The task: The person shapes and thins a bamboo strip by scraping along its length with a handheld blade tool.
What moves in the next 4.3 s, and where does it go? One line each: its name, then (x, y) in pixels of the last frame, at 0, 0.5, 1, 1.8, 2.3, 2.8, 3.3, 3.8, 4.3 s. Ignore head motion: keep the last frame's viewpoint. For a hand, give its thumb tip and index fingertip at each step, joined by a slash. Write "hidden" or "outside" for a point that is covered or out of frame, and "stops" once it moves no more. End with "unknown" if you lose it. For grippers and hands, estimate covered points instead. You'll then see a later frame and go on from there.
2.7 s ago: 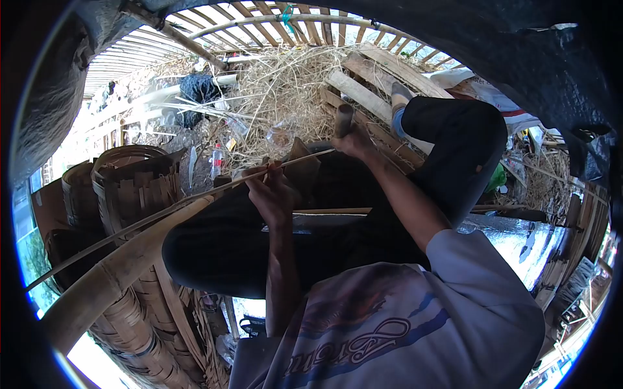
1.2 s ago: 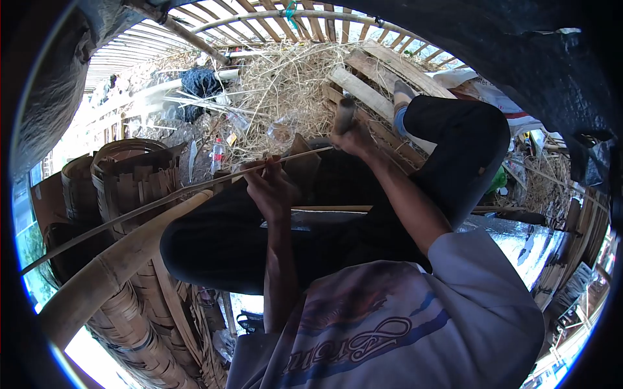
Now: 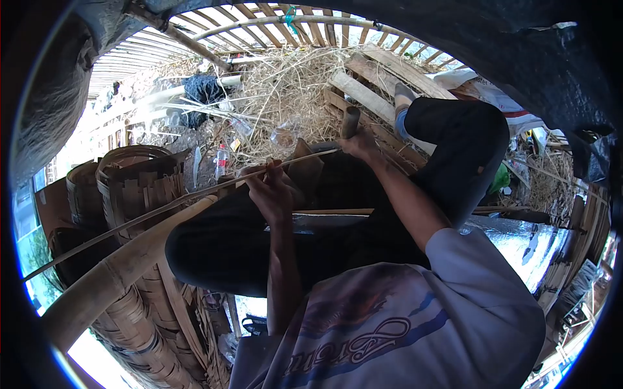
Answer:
wooden-handled knife: (349, 124) (348, 110) (354, 105) (360, 102) (350, 99) (346, 107) (350, 116) (349, 123) (352, 112)
right hand: (342, 140)/(348, 137) (335, 130)/(341, 127) (339, 129)/(341, 127) (343, 122)/(346, 121) (327, 118)/(329, 116) (327, 133)/(332, 129) (333, 137)/(338, 135) (335, 137)/(341, 136) (340, 134)/(345, 129)

